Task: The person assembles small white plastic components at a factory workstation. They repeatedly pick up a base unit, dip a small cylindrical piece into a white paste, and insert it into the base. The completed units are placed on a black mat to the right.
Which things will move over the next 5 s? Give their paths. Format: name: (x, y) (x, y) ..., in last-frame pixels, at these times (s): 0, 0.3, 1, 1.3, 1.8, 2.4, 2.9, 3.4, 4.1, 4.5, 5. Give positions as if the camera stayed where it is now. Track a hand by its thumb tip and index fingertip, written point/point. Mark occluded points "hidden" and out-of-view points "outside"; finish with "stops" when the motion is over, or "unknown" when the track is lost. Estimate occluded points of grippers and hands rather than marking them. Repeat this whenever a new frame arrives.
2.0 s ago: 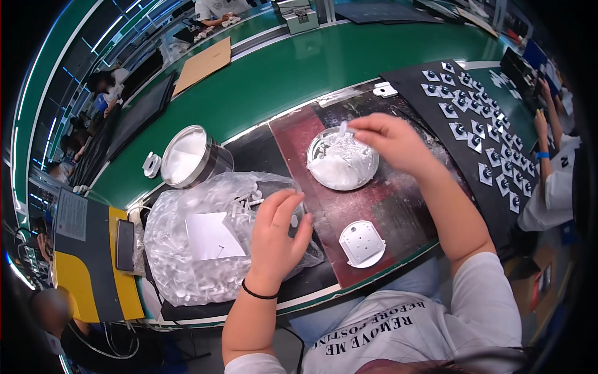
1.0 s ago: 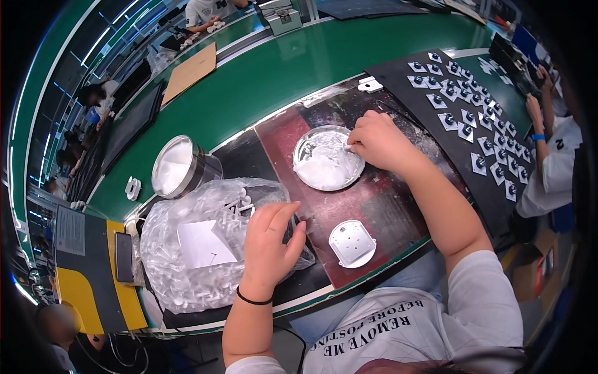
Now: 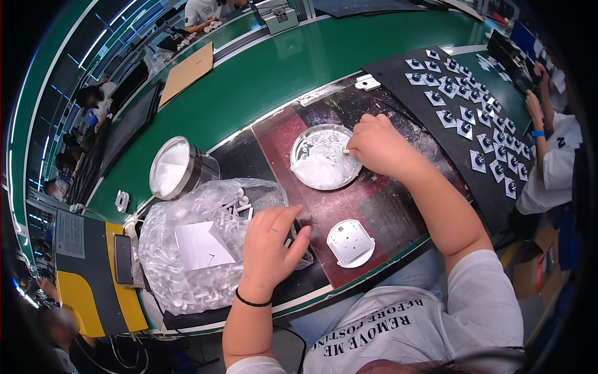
white round plastic base with square plate: (350, 243) (350, 243) (338, 232) (329, 229) (328, 228) (324, 224) (308, 203) (305, 81) (271, 82) stops
small white flanged pin: (347, 151) (339, 146) (321, 162) (311, 196) (311, 200) (304, 208) (287, 188) (300, 66) (268, 69) stops
left hand: (307, 233)/(300, 208) (355, 272)/(323, 215) (349, 256)/(326, 210) (341, 250)/(310, 203) (340, 249)/(308, 202) (335, 248)/(307, 199) (326, 236)/(269, 188) (320, 227)/(281, 189) (315, 229)/(290, 190) (296, 221)/(272, 189) (261, 218)/(249, 199)
right hand: (355, 151)/(355, 151) (346, 151)/(345, 149) (330, 180)/(322, 173) (319, 209)/(310, 200) (320, 212)/(310, 203) (328, 211)/(312, 198) (322, 187)/(307, 170) (308, 77)/(311, 79) (357, 186)/(343, 170) (350, 109)/(346, 102) (357, 109)/(350, 102)

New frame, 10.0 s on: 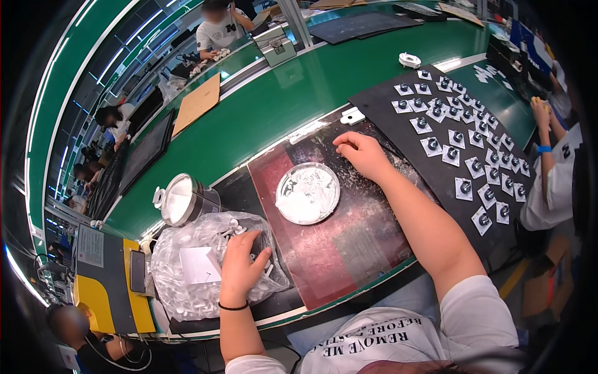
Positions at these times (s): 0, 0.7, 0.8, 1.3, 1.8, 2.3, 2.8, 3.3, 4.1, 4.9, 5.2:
white round plastic base: (409, 61) (409, 61) (409, 61) (409, 61) (409, 61) (409, 61) (409, 61) (337, 85) (265, 241) (309, 289) (306, 290)
right hand: (340, 147)/(336, 144) (340, 147)/(336, 144) (340, 148)/(336, 144) (341, 147)/(337, 143) (342, 148)/(337, 143) (341, 149)/(337, 145) (340, 151)/(336, 147) (340, 105)/(342, 100) (324, 229)/(312, 220) (443, 220)/(461, 191) (440, 209)/(459, 182)

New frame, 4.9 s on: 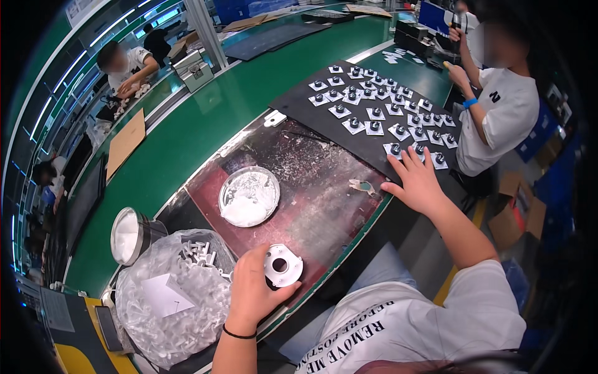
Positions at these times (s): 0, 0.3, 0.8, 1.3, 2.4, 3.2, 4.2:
square plate with black lens: (393, 150) (393, 150) (378, 145) (309, 239) (275, 266) (279, 264) (281, 262)
left hand: (296, 282)/(268, 246) (296, 282)/(266, 245) (296, 282)/(269, 245) (297, 282)/(267, 243) (301, 280)/(272, 246) (301, 279)/(272, 246) (203, 262)/(196, 252)
right hand: (384, 185)/(393, 156) (378, 177)/(388, 149) (366, 172)/(375, 146) (321, 232)/(312, 225) (286, 256)/(282, 248) (287, 257)/(283, 246) (269, 217)/(262, 210)

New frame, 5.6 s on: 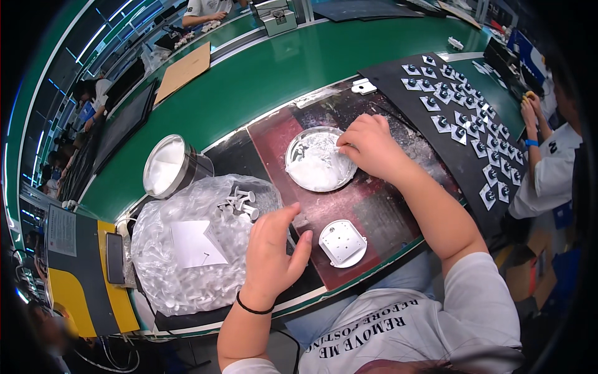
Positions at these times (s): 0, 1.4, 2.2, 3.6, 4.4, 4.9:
white round plastic base: (343, 244) (343, 244) (343, 244) (322, 231) (319, 233) (312, 228)
square plate with black lens: (341, 241) (341, 241) (341, 241) (319, 229) (317, 231) (311, 227)
small white flanged pin: (338, 150) (349, 153) (350, 140) (303, 201) (302, 211) (294, 210)
left hand: (307, 235)/(296, 208) (311, 237)/(307, 213) (331, 258)/(307, 208) (334, 250)/(278, 192) (334, 250)/(274, 190) unknown
right hand: (345, 149)/(344, 145) (352, 157)/(351, 156) (344, 145)/(342, 146) (312, 203)/(299, 200) (315, 212)/(303, 198) (339, 177)/(324, 163)

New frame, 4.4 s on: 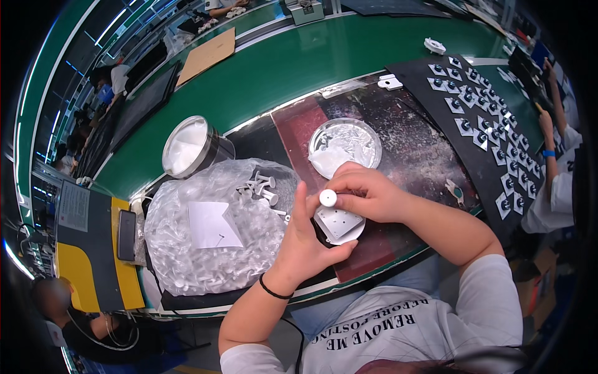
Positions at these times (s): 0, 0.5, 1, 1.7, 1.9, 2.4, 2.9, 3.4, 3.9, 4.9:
white round plastic base: (340, 223) (334, 217) (327, 211) (310, 127) (304, 76) (264, 85) stops
square plate with black lens: (339, 221) (333, 215) (326, 209) (308, 122) (303, 68) (263, 79) stops
small white flanged pin: (328, 198) (319, 197) (311, 195) (289, 106) (299, 58) (265, 70) stops
white round plastic base: (435, 46) (435, 46) (435, 46) (435, 46) (435, 46) (435, 46) (349, 41) (323, 207) (357, 238) (358, 234)
square plate with black lens: (504, 205) (504, 205) (504, 205) (504, 205) (504, 205) (504, 205) (504, 205) (504, 205) (504, 205) (457, 224)
right hand: (336, 202)/(324, 188) (362, 169)/(348, 155) (338, 194)/(335, 183) (341, 114)/(333, 110) (327, 73)/(328, 76) (338, 71)/(336, 68) (375, 64)/(371, 61) (348, 183)/(335, 177) (448, 243)/(450, 216) (458, 225)/(454, 211)

